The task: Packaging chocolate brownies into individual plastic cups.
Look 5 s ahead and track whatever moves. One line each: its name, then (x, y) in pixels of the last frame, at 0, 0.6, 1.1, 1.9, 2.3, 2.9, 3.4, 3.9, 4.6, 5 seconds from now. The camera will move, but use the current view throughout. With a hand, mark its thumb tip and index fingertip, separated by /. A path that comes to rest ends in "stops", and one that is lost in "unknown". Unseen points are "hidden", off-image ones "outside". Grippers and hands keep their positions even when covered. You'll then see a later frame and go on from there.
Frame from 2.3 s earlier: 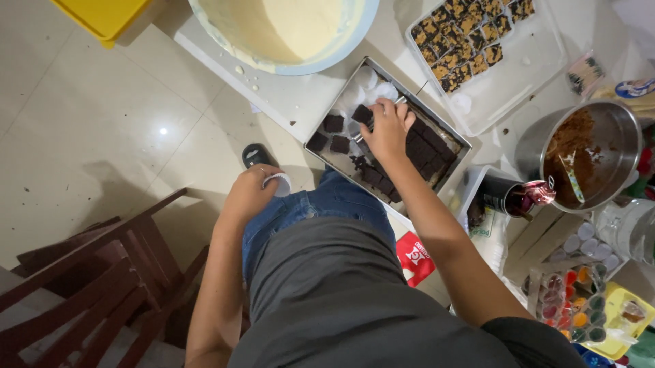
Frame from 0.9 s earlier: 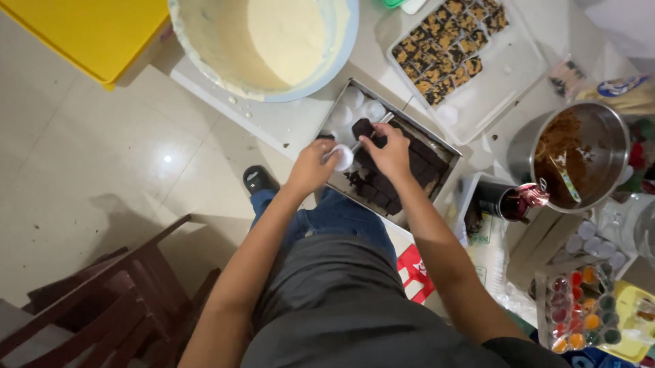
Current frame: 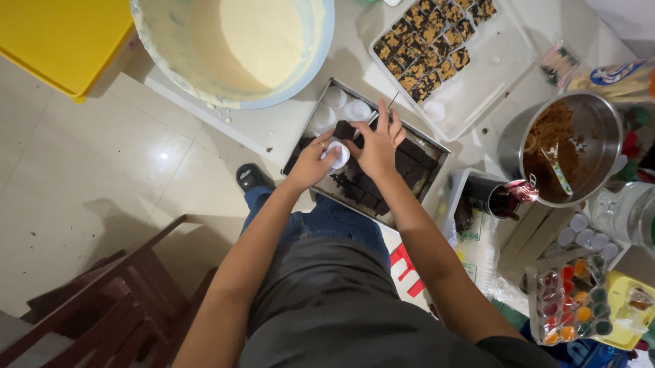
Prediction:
stack of white plastic cups: (336, 154) (321, 168) (291, 188) (287, 193) (283, 196) (282, 199) (281, 204) (281, 204) (152, 105) (156, 100)
chocolate brownie square: (345, 131) (336, 135) (331, 139) stops
chocolate brownie square: hidden hidden hidden (352, 164) (346, 164) (349, 167) (333, 112) (330, 113) (319, 117) (319, 117)
left hand: (337, 151)/(339, 146) (321, 164)/(322, 158) (291, 180)/(295, 176) (286, 186)/(289, 184) (283, 190)/(288, 186) (281, 192)/(286, 188) (279, 197)/(284, 193) (280, 197)/(283, 193) (138, 98)/(132, 99) (150, 93)/(143, 94)
right hand: (346, 144)/(352, 127) (340, 147)/(341, 129) (335, 152)/(340, 132) (350, 176)/(358, 154) (342, 178)/(353, 161) (345, 178)/(350, 160) (331, 126)/(341, 109) (328, 128)/(337, 111) (373, 170)/(382, 155) (371, 183)/(380, 169)

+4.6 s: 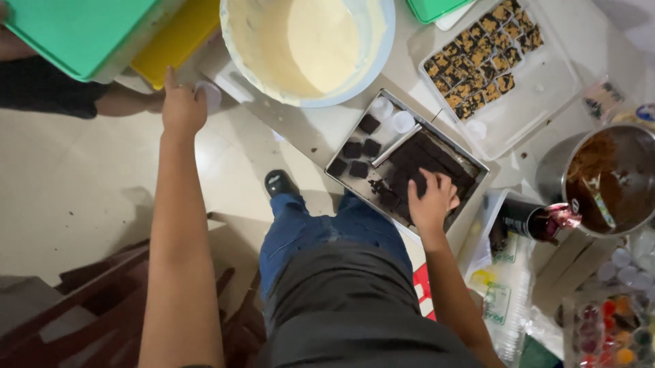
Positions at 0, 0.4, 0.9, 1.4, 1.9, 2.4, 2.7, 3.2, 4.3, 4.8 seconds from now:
stack of white plastic cups: (208, 97) (210, 93) (246, 145) (246, 246) (248, 226) (248, 236) (250, 236) (251, 240) (247, 241) (244, 238)
chocolate brownie square: hidden hidden hidden hidden hidden (389, 184) (386, 180) (386, 182) (397, 158) (397, 134)
left hand: (197, 89)/(190, 89) (206, 86)/(199, 86) (242, 142)/(238, 143) (245, 241)/(244, 247) (246, 224)/(244, 229) (247, 231)/(245, 236) (249, 232)/(248, 238) (249, 234)/(249, 241) (246, 237)/(245, 245) (243, 235)/(241, 240)
right hand: (410, 182)/(421, 169) (405, 196)/(416, 183) (401, 193)/(410, 180) (400, 193)/(409, 179) (397, 195)/(402, 182) (386, 193)/(399, 181) (379, 185)/(388, 175) (375, 189)/(392, 177) (384, 168)/(398, 153) (391, 143)/(407, 133)

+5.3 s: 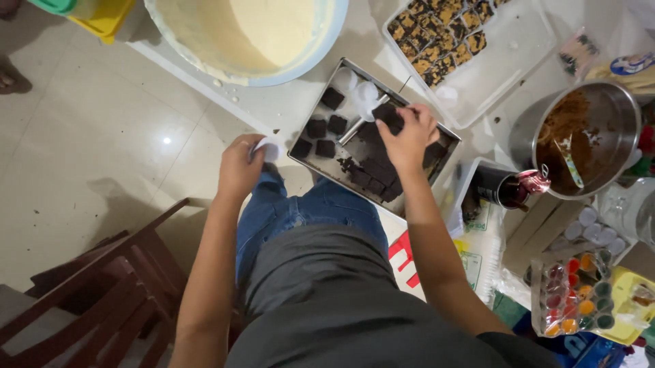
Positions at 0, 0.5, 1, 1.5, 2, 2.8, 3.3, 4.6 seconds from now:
stack of white plastic cups: (268, 149) (256, 174) (262, 173) (272, 171) (294, 175) (303, 174) (301, 179) (292, 181)
chocolate brownie square: (337, 125) (337, 125) (337, 125) (337, 125) (337, 125) (337, 125) (337, 125) (528, 26)
chocolate brownie square: (387, 116) (372, 112) (373, 112) (492, 83) (510, 41) (497, 8) stops
left hand: (257, 149)/(258, 139) (249, 172)/(250, 163) (256, 171)/(257, 162) (266, 167)/(266, 160) (290, 170)/(287, 165) (299, 167)/(296, 164) (297, 174)/(295, 169) (288, 177)/(285, 174)
right hand: (379, 123)/(397, 112) (369, 124)/(381, 105) (370, 125)/(379, 104) (477, 89)/(496, 81) (497, 47)/(515, 45) (486, 48)/(507, 27) (445, 77)/(457, 61) (519, 21)/(541, 12)

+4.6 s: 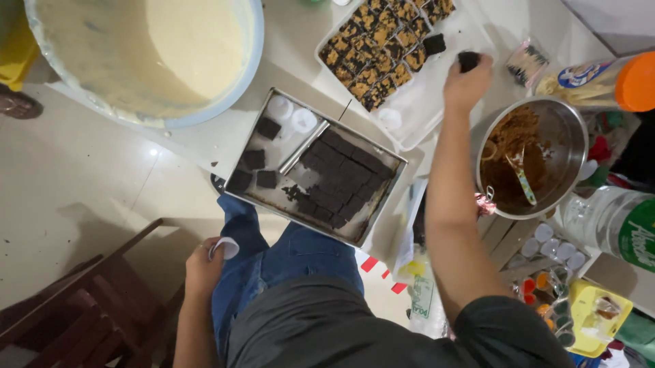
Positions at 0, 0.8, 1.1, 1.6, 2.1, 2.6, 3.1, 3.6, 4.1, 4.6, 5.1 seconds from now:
stack of white plastic cups: (226, 247) (231, 248) (230, 248) (224, 250) (222, 249) (230, 240) (235, 236) (232, 242) (220, 241) (205, 239) (199, 231)
chocolate brownie square: (468, 61) (434, 44) (438, 41) (442, 25) stops
chocolate brownie square: (268, 128) (268, 128) (268, 128) (268, 128) (264, 127) (471, 50) (458, 13) (458, 13) (458, 13) (458, 13) hidden
small white plastic cup: (389, 120) (389, 120) (389, 120) (389, 120) (389, 120) (389, 120) (389, 120) (389, 120) (286, 128) (273, 133) (273, 133)
left hand: (221, 245)/(220, 239) (225, 245)/(223, 240) (223, 246)/(222, 242) (218, 247)/(218, 243) (214, 248)/(214, 244) (226, 236)/(224, 234) (229, 233)/(225, 232) (226, 238)/(224, 235) (214, 239)/(213, 235) (198, 235)/(199, 230) (193, 228)/(196, 224)
right hand: (453, 62)/(474, 52) (437, 48)/(441, 34) (435, 52)/(440, 35) (266, 165)/(273, 128) (265, 141)/(270, 114) (463, 50)/(481, 41) (452, 42)/(479, 16) (399, 113)/(406, 100) (286, 134)/(288, 117) (300, 193)/(302, 178) (303, 213)/(306, 197)

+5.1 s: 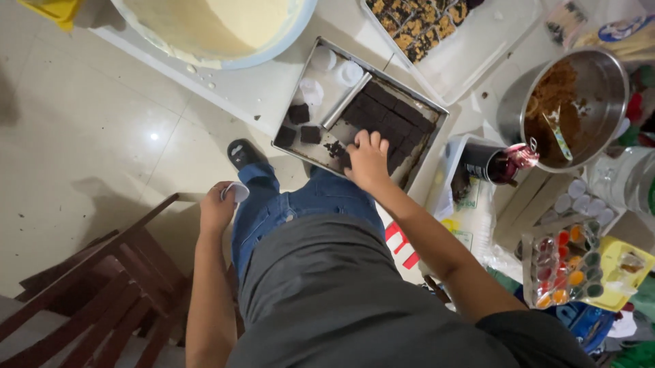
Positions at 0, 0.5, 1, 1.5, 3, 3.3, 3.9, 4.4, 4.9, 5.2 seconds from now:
stack of white plastic cups: (237, 192) (237, 197) (235, 199) (234, 204) (289, 201) (290, 187) (239, 187) (210, 182) (217, 182) (220, 188)
chocolate brownie square: (347, 159) (348, 147) (337, 117) (321, 93) (318, 75) stops
chocolate brownie square: hidden hidden hidden hidden hidden hidden hidden (411, 90) (358, 100) (354, 101)
left hand: (232, 189)/(234, 186) (231, 192)/(234, 190) (229, 194)/(231, 192) (228, 199)/(229, 196) (298, 198)/(291, 191) (295, 185)/(288, 183) (243, 181)/(236, 182) (211, 176)/(206, 179) (217, 177)/(214, 179) (220, 183)/(217, 186)
right hand: (347, 170)/(351, 153) (343, 154)/(351, 134) (334, 134)/(342, 115) (319, 104)/(331, 87) outside (545, 328)/(563, 338) (424, 137)/(429, 126) (402, 107)/(417, 80) (356, 116)/(367, 94) (353, 112)/(362, 91)

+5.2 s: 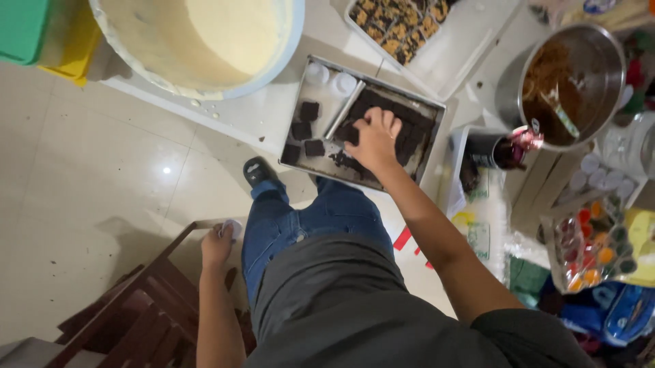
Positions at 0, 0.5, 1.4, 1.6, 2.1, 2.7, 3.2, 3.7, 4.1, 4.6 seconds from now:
stack of white plastic cups: (231, 229) (246, 236) (236, 220) (232, 220) (235, 222) (238, 225) (239, 228) (240, 233) (244, 240) (243, 240)
chocolate brownie square: (349, 134) (351, 79) (346, 88) stops
chocolate brownie square: hidden hidden (364, 132) (364, 132) (360, 138) (351, 138) (349, 140) (321, 88) stops
left hand: (230, 225)/(228, 227) (242, 233)/(236, 235) (234, 217)/(230, 218) (231, 217)/(229, 218) (232, 218)/(233, 217) (235, 221)/(234, 221) (235, 225)/(236, 225) (237, 231)/(237, 232) (240, 238)/(238, 238) (238, 237)/(236, 237)
right hand: (349, 146)/(355, 125) (347, 93)/(356, 73) (358, 151)/(375, 126) (360, 148)/(377, 125) (358, 148)/(371, 135) (355, 148)/(360, 124) (353, 154)/(357, 137) (322, 104)/(330, 84) stops

